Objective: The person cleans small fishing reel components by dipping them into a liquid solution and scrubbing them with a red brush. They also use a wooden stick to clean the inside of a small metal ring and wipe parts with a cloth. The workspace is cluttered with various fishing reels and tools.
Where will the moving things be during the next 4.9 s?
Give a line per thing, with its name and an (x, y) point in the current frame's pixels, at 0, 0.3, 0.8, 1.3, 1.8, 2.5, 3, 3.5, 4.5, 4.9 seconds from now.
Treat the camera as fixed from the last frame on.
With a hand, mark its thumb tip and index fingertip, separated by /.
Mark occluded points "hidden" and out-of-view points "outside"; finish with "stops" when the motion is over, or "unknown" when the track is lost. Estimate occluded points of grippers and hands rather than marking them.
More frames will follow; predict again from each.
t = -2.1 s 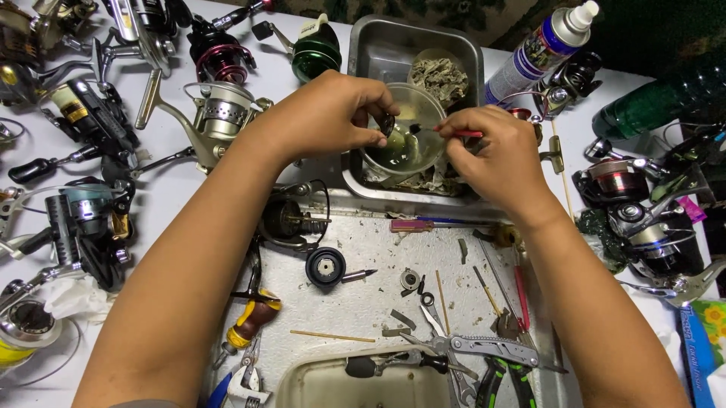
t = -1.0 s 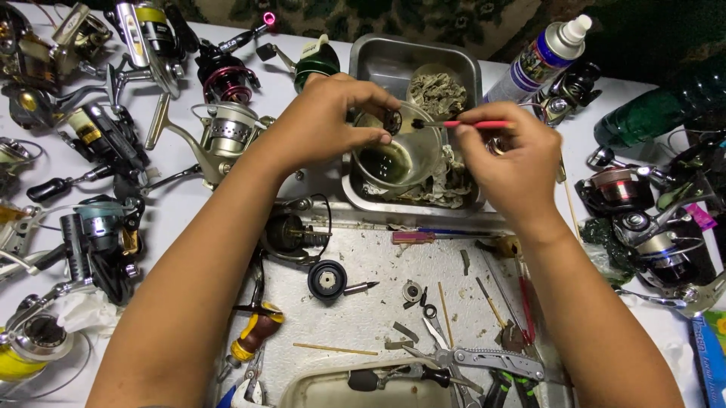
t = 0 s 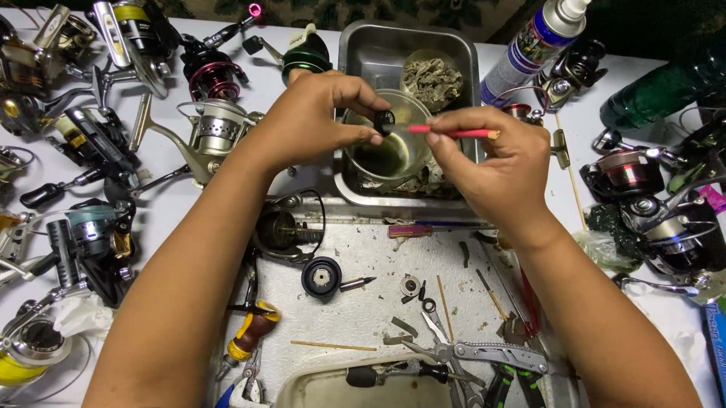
small red-handled brush: (442, 131) (441, 132) (441, 113) (443, 125) (444, 110) (450, 110) (432, 125) (425, 128) (455, 112) (449, 113)
left hand: (383, 144)/(386, 112) (381, 139)/(387, 110) (382, 140)/(385, 108) (383, 139)/(384, 108) (383, 136)/(384, 105) (382, 136)/(385, 103) (372, 148)/(384, 124) (372, 144)/(405, 117) (386, 128)/(388, 96) (387, 129)/(393, 100)
right hand: (428, 133)/(433, 124) (431, 131)/(434, 126) (436, 111)/(439, 107) (438, 118)/(438, 118) (437, 109)/(444, 103) (449, 107)/(449, 106) (424, 128)/(425, 124) (417, 137)/(421, 128) (447, 109)/(451, 102) (435, 113)/(442, 108)

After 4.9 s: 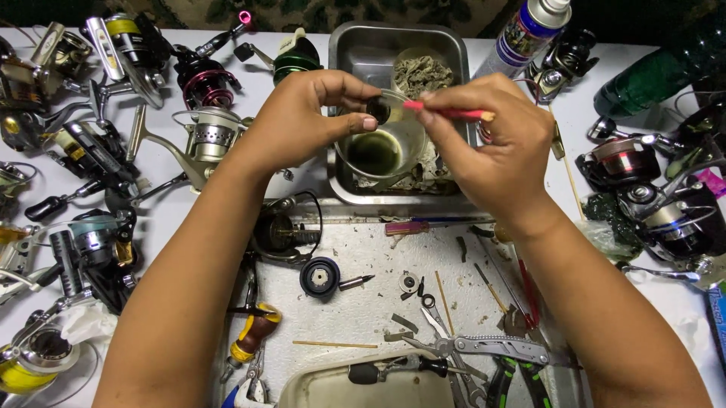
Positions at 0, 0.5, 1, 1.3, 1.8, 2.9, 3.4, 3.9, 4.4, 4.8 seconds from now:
small red-handled brush: (434, 109) (435, 107) (439, 117) (435, 106) (431, 119) (431, 114) (429, 120) (436, 124) (429, 121) (424, 129)
left hand: (377, 127)/(382, 99) (375, 129)/(373, 95) (375, 129)/(374, 98) (371, 131)/(370, 101) (372, 133)/(371, 105) (376, 136)/(388, 96) (373, 125)/(386, 97) (371, 133)/(390, 104) (368, 131)/(390, 97) (368, 146)/(395, 125)
right hand: (421, 110)/(428, 104) (424, 109)/(433, 102) (432, 115)/(437, 112) (431, 104)/(437, 103) (417, 114)/(425, 113) (417, 117)/(425, 109) (422, 123)/(427, 118) (433, 128)/(430, 121) (420, 127)/(418, 117) (412, 132)/(411, 124)

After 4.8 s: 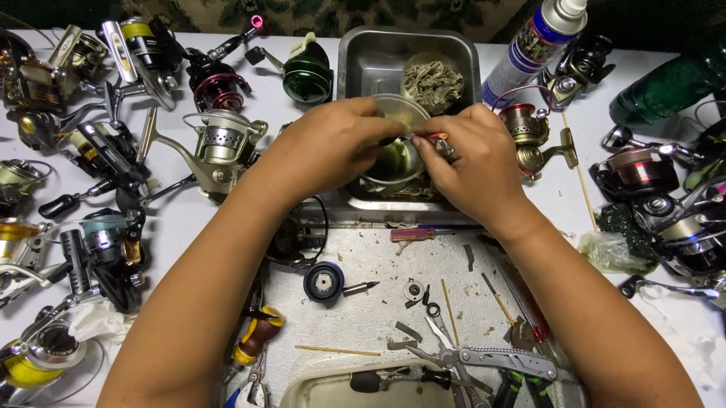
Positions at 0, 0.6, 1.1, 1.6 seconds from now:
small red-handled brush: (431, 136) (429, 135) (431, 133) (435, 119)
left hand: (374, 152)/(401, 132) (370, 143)/(389, 112) (367, 131)/(381, 98) (374, 133)/(384, 99)
right hand: (419, 138)/(418, 130) (419, 136)/(417, 129) (421, 135)/(421, 127) (426, 123)/(436, 113)

